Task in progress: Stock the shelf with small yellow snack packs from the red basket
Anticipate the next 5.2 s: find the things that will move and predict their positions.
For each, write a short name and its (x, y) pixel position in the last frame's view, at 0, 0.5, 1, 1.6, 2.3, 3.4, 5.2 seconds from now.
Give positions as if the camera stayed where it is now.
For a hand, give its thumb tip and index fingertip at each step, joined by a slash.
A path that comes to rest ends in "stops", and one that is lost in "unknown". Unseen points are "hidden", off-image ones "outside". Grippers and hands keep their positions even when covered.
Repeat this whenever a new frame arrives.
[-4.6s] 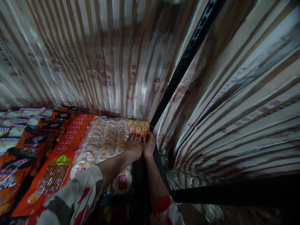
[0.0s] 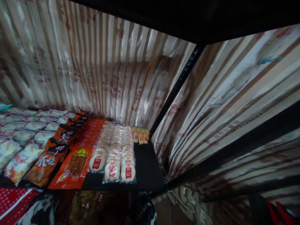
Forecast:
small yellow snack pack: hidden hidden hidden (100, 201) (103, 203) (134, 187) (150, 156)

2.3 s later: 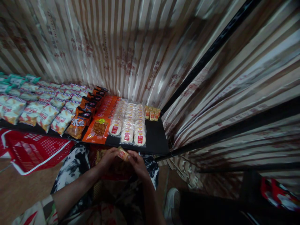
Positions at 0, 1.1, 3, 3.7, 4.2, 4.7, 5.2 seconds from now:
small yellow snack pack: (123, 154) (147, 148) (161, 130) (164, 122) (163, 115) stops
left hand: (120, 152)/(120, 153) (148, 153)/(145, 152) unknown
right hand: (128, 155)/(127, 152) (150, 146)/(152, 143) (160, 130)/(163, 129) (162, 124)/(167, 122) (162, 118)/(163, 117) (161, 118)/(160, 116) (157, 122)/(160, 116)

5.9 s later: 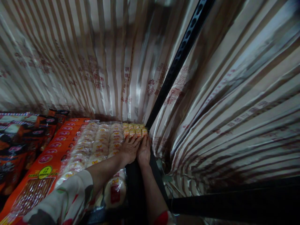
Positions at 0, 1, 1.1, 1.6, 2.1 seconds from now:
left hand: (136, 151)/(140, 142) (139, 147)/(141, 141) (139, 148)/(141, 141) (140, 149)/(142, 142) (140, 169)/(144, 154)

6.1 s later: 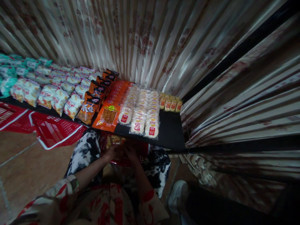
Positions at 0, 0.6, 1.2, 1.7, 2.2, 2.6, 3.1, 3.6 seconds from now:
small yellow snack pack: hidden hidden (117, 144) (118, 146) (126, 148) (134, 145) (152, 141) (167, 137)
left hand: (119, 154)/(123, 148) (115, 153)/(117, 143) (117, 150)/(115, 143) (118, 153)/(117, 145) (122, 156)/(123, 147) (129, 150)/(131, 146) (147, 144)/(149, 143) (161, 141)/(165, 144)
right hand: (123, 147)/(122, 147) (120, 146)/(121, 141) (118, 147)/(120, 139) (120, 148)/(121, 141) (125, 155)/(124, 150) (134, 152)/(133, 145) (153, 145)/(154, 141) (167, 142)/(167, 138)

